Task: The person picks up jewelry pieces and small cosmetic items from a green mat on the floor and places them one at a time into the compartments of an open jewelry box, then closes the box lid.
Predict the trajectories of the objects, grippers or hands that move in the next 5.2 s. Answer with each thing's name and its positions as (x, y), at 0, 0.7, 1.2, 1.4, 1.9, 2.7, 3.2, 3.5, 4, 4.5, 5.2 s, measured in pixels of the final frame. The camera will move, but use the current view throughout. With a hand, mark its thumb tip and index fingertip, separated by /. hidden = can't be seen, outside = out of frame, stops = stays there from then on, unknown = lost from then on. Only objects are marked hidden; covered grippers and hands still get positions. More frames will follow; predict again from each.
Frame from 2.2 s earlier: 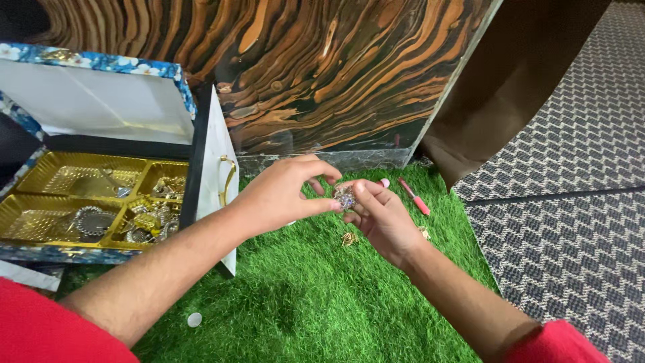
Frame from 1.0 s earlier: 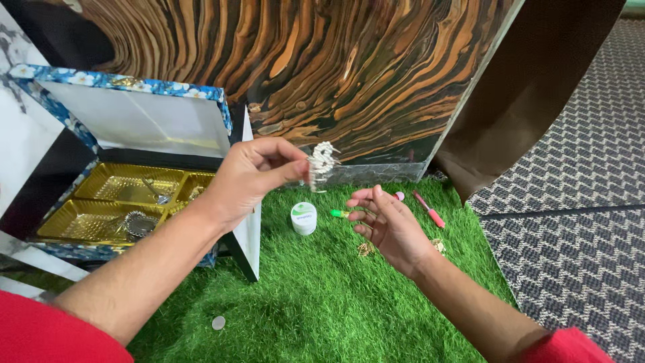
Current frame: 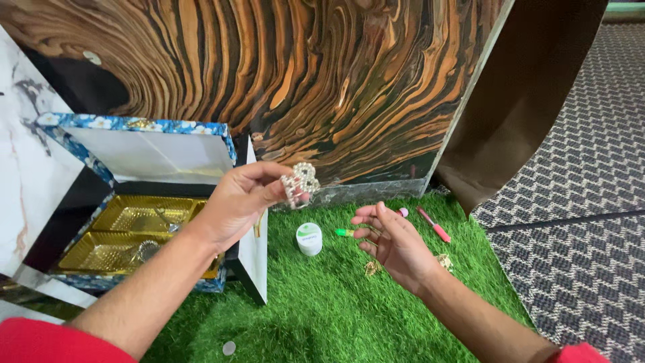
pearl-studded hair claw clip: (300, 185) (273, 172) (151, 230) (120, 240) (111, 246) (103, 253) stops
rhinestone butterfly clip with dangling chain: (444, 262) (444, 262) (444, 262) (444, 262) (444, 262) (444, 262) (444, 262) (444, 262) (444, 262) (412, 247) (306, 244)
left hand: (280, 187)/(293, 175) (256, 178)/(266, 166) (143, 239)/(141, 220) (111, 252)/(113, 230) (87, 250)/(108, 237) (88, 244)/(101, 243) (122, 220)/(134, 208) (250, 203)/(250, 184) (305, 230)/(304, 216) (302, 235)/(303, 226) (305, 238)/(298, 222)
right hand: (381, 205)/(359, 213) (367, 207)/(346, 215) (227, 280)/(214, 224) (221, 288)/(200, 243) (225, 285)/(199, 248) (227, 284)/(202, 247) (227, 285)/(200, 245) (300, 273)/(287, 234) (435, 250)/(439, 242) (421, 242)/(421, 240) (311, 229)/(310, 220)

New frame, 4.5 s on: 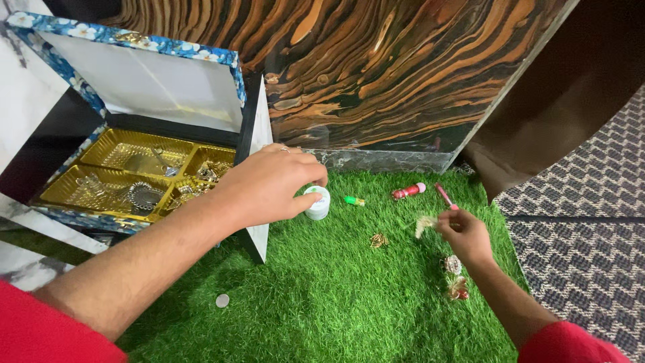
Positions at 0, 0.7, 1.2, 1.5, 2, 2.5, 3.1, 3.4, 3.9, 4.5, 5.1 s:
rhinestone butterfly clip with dangling chain: (425, 225) (311, 209) (321, 194) (322, 189) (318, 192) (303, 179) (318, 169) (326, 164) (322, 170) (326, 174) (314, 190)
left hand: (315, 200)/(316, 188) (318, 203)/(312, 183) (315, 187)/(308, 178) (310, 188)/(302, 178) (305, 190)/(308, 181) (298, 181)/(289, 172) (310, 175)/(298, 170) (314, 194)/(310, 177) (314, 183)/(309, 167) (312, 190)/(316, 161) (311, 197)/(301, 182)
right hand: (439, 222)/(440, 220) (326, 194)/(327, 183) (339, 184)/(327, 186) (339, 185)/(332, 181) (332, 191)/(333, 180) (324, 199)/(325, 191) (335, 181)/(340, 173) (343, 160)/(344, 155) (323, 197)/(328, 148) (334, 177)/(336, 159) (328, 184)/(324, 174)

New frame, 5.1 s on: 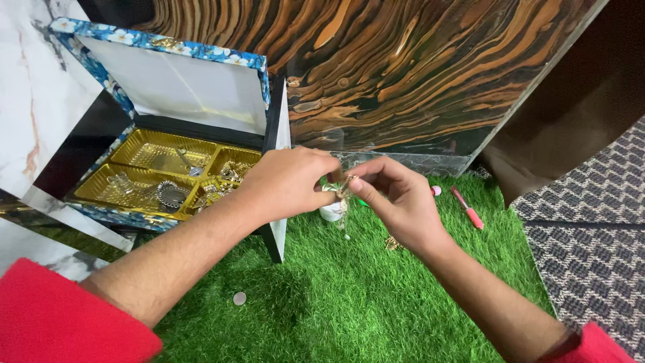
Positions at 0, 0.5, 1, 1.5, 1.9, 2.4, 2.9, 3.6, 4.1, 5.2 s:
rhinestone butterfly clip with dangling chain: (341, 191) (335, 198) (334, 201) (363, 175) (346, 172) (228, 131) (148, 159) (123, 186) (134, 196) (130, 188)
left hand: (337, 198)/(327, 182) (329, 201)/(334, 181) (331, 203)/(338, 181) (342, 209)/(352, 167) (345, 187)/(342, 171) (209, 150)/(226, 130) (134, 166)/(142, 155) (103, 175)/(106, 166) (114, 205)/(122, 189) (329, 189)/(323, 174)
right hand: (355, 185)/(351, 175) (334, 227)/(331, 176) (331, 236)/(330, 182) (376, 172)/(374, 162) (356, 184)/(355, 151) (332, 206)/(326, 181) (275, 229)/(269, 176) (243, 244)/(228, 198) (246, 242)/(230, 197) (325, 226)/(322, 192)

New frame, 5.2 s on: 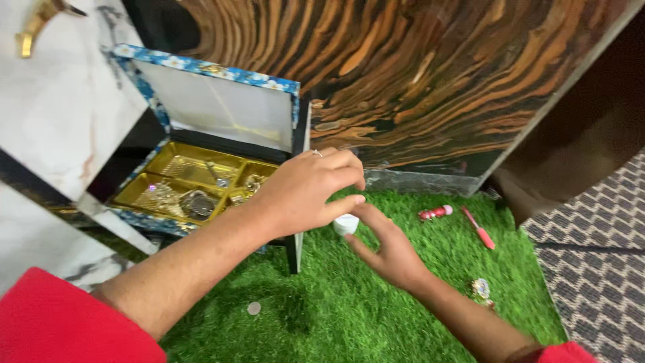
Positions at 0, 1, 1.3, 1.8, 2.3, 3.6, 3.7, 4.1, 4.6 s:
rose-gold jeweled hair claw clip: (481, 288) (451, 263) (418, 246) (382, 229) (374, 226) (380, 215) (380, 213) (273, 147) (157, 176)
left hand: (358, 203)/(353, 189) (366, 210)/(360, 203) (361, 220)/(349, 211) (364, 245)/(398, 219) (362, 240)/(380, 217) (370, 228)/(375, 205) (368, 225)/(373, 200) (262, 160)/(268, 134) (154, 187)/(167, 167)
right hand: (348, 237)/(346, 206) (447, 269)/(445, 259) (415, 251)/(407, 234) (380, 239)/(369, 221) (376, 241)/(367, 217) (380, 241)/(372, 207) (377, 243)/(368, 209) (323, 240)/(325, 183) (275, 249)/(260, 208)

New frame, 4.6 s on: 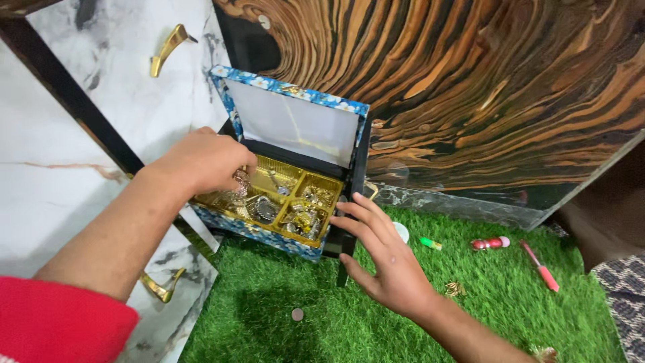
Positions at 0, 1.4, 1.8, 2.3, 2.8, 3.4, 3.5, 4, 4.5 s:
rose-gold jeweled hair claw clip: (240, 182) (232, 197) (237, 198) (243, 198) stops
red and green translucent flower clip: (544, 354) (544, 354) (544, 354) (544, 354) (544, 354) (463, 283) (458, 278) (441, 254) (440, 247)
left hand: (235, 191)/(247, 174) (216, 182)/(229, 188) (329, 188)/(340, 171) (425, 243)/(427, 236) (425, 251)/(423, 241) (427, 265)/(426, 249) (434, 270)/(438, 245) (432, 264)/(442, 237) (431, 253)/(438, 236)
right hand: (341, 260)/(333, 220) (342, 259)/(332, 222) (359, 263)/(345, 224) (445, 282)/(435, 263) outside/(530, 333) (464, 266)/(452, 268) (465, 256)/(448, 260) (453, 235)/(427, 236) (455, 241)/(433, 231)

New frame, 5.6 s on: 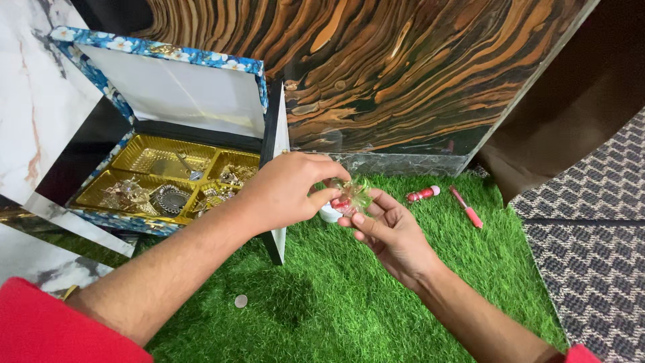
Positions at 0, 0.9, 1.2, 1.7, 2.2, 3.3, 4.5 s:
red and green translucent flower clip: (350, 198) (364, 193) (365, 195) (364, 193) (365, 192) (371, 199) (368, 176)
left hand: (340, 195)/(344, 181) (355, 190)/(348, 174) (355, 191)/(352, 178) (351, 178)/(354, 168) (350, 177)/(353, 170) (347, 200)/(372, 155) (350, 165)/(353, 158)
right hand: (355, 216)/(351, 189) (388, 189)/(358, 197) (392, 187)/(358, 197) (395, 184)/(354, 188) (393, 186)/(355, 190) (392, 187)/(368, 203) (400, 184)/(360, 201)

